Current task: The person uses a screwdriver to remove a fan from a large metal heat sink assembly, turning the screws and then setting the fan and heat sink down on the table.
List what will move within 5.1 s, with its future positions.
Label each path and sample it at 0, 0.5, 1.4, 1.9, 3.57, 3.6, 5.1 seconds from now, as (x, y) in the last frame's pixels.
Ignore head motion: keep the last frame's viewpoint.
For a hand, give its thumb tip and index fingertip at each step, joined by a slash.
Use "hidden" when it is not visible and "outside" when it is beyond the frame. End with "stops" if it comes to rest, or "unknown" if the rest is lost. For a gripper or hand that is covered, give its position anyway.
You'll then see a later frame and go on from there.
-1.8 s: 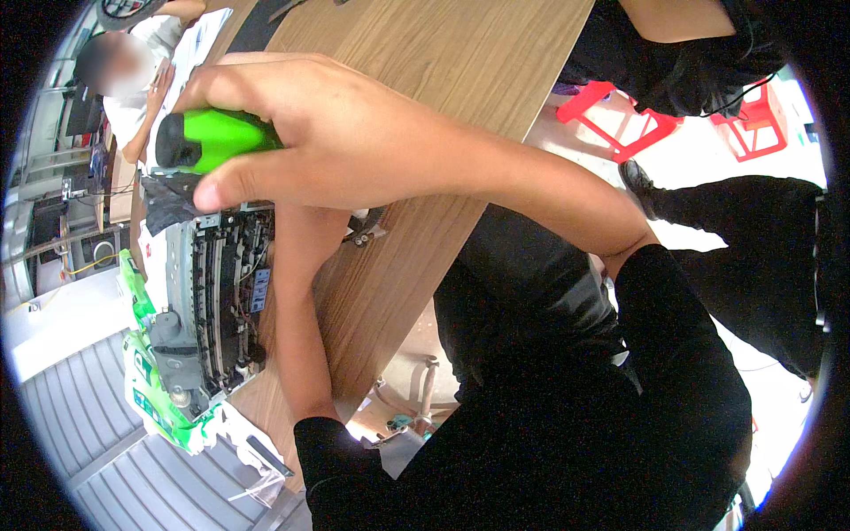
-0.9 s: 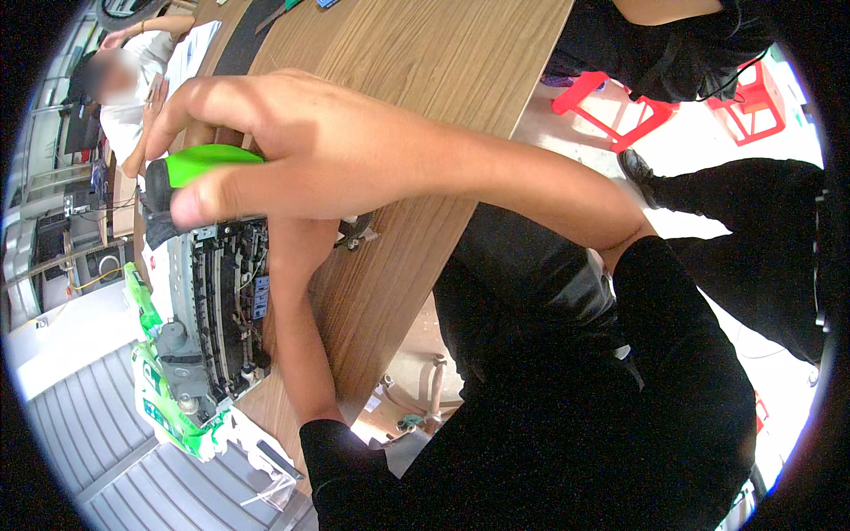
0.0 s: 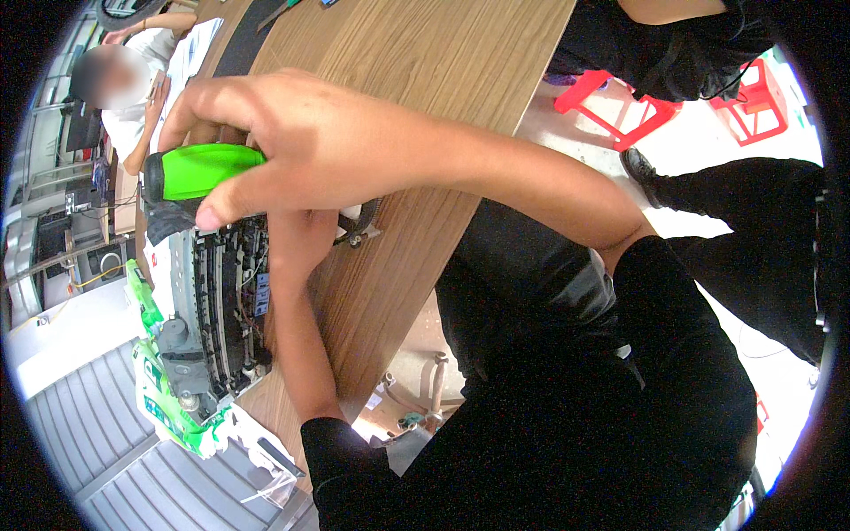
green-handled screwdriver: (223, 166) (218, 159) (193, 113) (424, 106) (439, 106) stops
metal heat sink with fan: (351, 218) (351, 215) (353, 207) (347, 213) (238, 324) (237, 325) (245, 320)
left hand: (326, 180)/(325, 167) (330, 180)/(328, 159) (342, 164)/(333, 156) (371, 246)/(359, 166) (266, 387)/(181, 252) (268, 389)/(179, 256) (173, 349)/(182, 182)
right hand: (199, 221)/(182, 152) (190, 199)/(187, 137) (195, 145)/(177, 97) (367, 98)/(366, 89) (391, 95)/(391, 81) stops

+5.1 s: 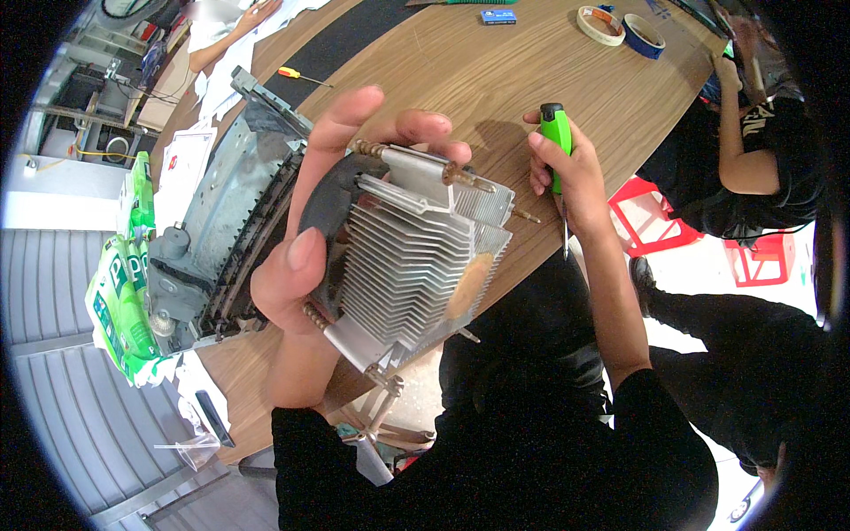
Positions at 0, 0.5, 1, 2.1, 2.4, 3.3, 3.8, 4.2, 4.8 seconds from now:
green-handled screwdriver: (559, 161) (559, 160) (558, 162) (563, 155) (563, 158) (556, 161) (568, 147) (581, 95) (492, 108)
metal heat sink with fan: (405, 259) (407, 238) (409, 230) (417, 220) (398, 209) (447, 202) (444, 197) (463, 185) (457, 185)
left hand: (298, 249)/(375, 85) (257, 208)/(374, 90) (283, 150)/(390, 91) (311, 150)/(401, 106) (299, 150)/(373, 101) (469, 226)/(481, 159) (440, 248)/(471, 164) (476, 227)/(478, 146) (468, 230)/(480, 152)
right hand: (530, 135)/(525, 120) (532, 133)/(526, 120) (531, 134)/(528, 121) (537, 129)/(534, 119) (540, 131)/(535, 119) (528, 135)/(524, 122) (569, 93)/(546, 85) (659, 62)/(573, 31) (525, 102)/(459, 79)

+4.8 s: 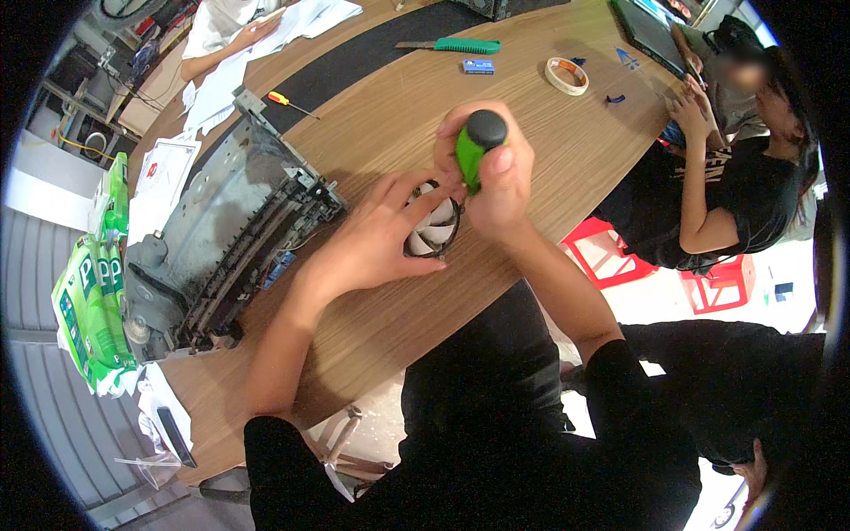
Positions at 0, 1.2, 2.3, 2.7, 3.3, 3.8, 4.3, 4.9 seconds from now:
green-handled screwdriver: (473, 157) (464, 149) (481, 161) (485, 159) (477, 162) (475, 166) (479, 165) (459, 145)
left hand: (436, 261)/(451, 191) (435, 257)/(446, 184) (468, 203)/(467, 195) (470, 206)/(468, 199) (467, 213)/(460, 198) (464, 211)/(460, 194) (461, 214)/(457, 200) (449, 197)/(449, 181)
right hand: (502, 155)/(446, 128) (506, 135)/(412, 127) (538, 129)/(469, 101) (544, 136)/(474, 115) (521, 150)/(452, 133) (517, 164)/(449, 140) (478, 202)/(452, 140) (440, 189)/(420, 114)

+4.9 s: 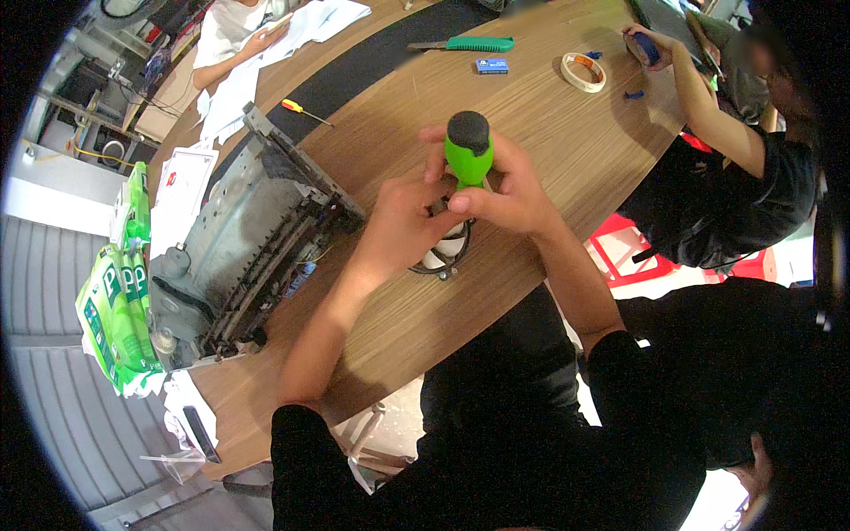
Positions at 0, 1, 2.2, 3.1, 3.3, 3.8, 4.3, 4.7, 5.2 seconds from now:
green-handled screwdriver: (467, 159) (454, 159) (440, 173) (460, 187) (459, 185) (467, 170) (464, 172) (433, 170) (500, 155)
left hand: (462, 207)/(462, 192) (467, 217)/(461, 195) (440, 217)/(432, 212) (458, 217)/(456, 203) (457, 220)/(456, 208) (459, 212)/(455, 203) (462, 221)/(456, 202) (459, 213)/(449, 199) (460, 205)/(456, 189)
right hand: (449, 206)/(428, 127) (440, 206)/(430, 135) (427, 212)/(410, 157) (433, 224)/(415, 174) (434, 222)/(419, 175) (444, 213)/(421, 149) (438, 216)/(428, 160) (440, 211)/(432, 155) (467, 171)/(492, 126)

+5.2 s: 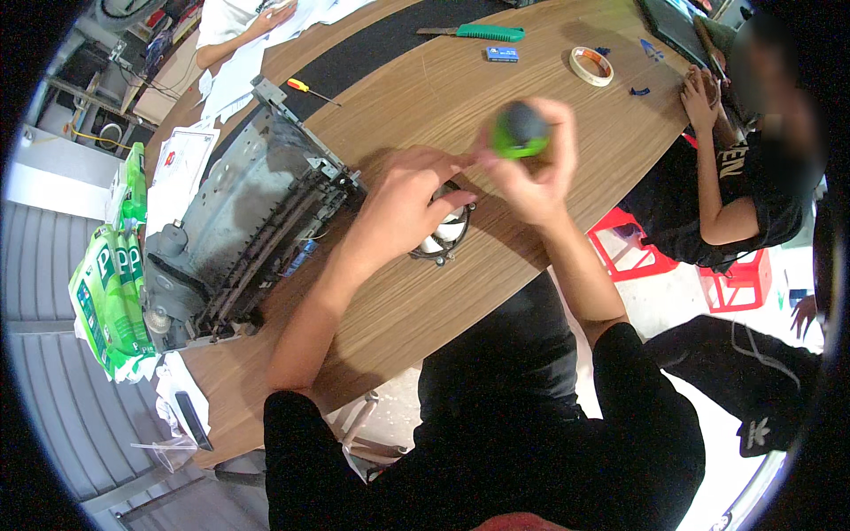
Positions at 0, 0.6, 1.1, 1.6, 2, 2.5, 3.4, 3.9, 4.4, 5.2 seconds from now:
green-handled screwdriver: (514, 138) (508, 230) (491, 238) (502, 236) (595, 156) (516, 136) (470, 132) (480, 171) (476, 169) (483, 168)
metal heat sink with fan: (442, 226) (443, 223) (436, 225) (438, 224) (440, 224) (439, 222) (431, 227) (436, 242) (440, 235) (439, 231)
left hand: (469, 188)/(465, 172) (458, 187)/(455, 181) (456, 190)/(453, 184) (454, 188)/(451, 185) (456, 186)/(453, 180) (455, 185)/(451, 184) (449, 185)/(451, 183) (471, 212)/(472, 192) (479, 206)/(469, 197) (483, 207)/(478, 203)
right hand: (480, 152)/(507, 109) (496, 225)/(481, 202) (475, 239)/(475, 209) (497, 233)/(480, 197) (579, 136)/(584, 96) (562, 120)/(494, 101) (440, 143)/(448, 113) (443, 181)/(467, 128) (520, 141)/(438, 129) (510, 201)/(485, 103)

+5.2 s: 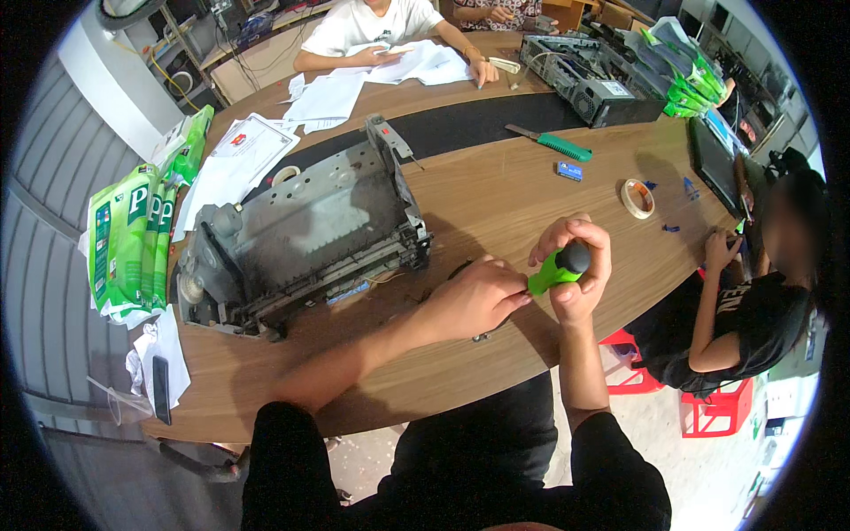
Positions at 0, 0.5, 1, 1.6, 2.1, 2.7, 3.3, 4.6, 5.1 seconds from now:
right hand: (564, 304)/(565, 222) (551, 296)/(563, 234) (564, 304)/(558, 227) (588, 283)/(532, 238) (591, 281)/(532, 241) (581, 296)/(528, 243) (579, 279)/(537, 203) (573, 266)/(597, 195) (585, 273)/(598, 194)

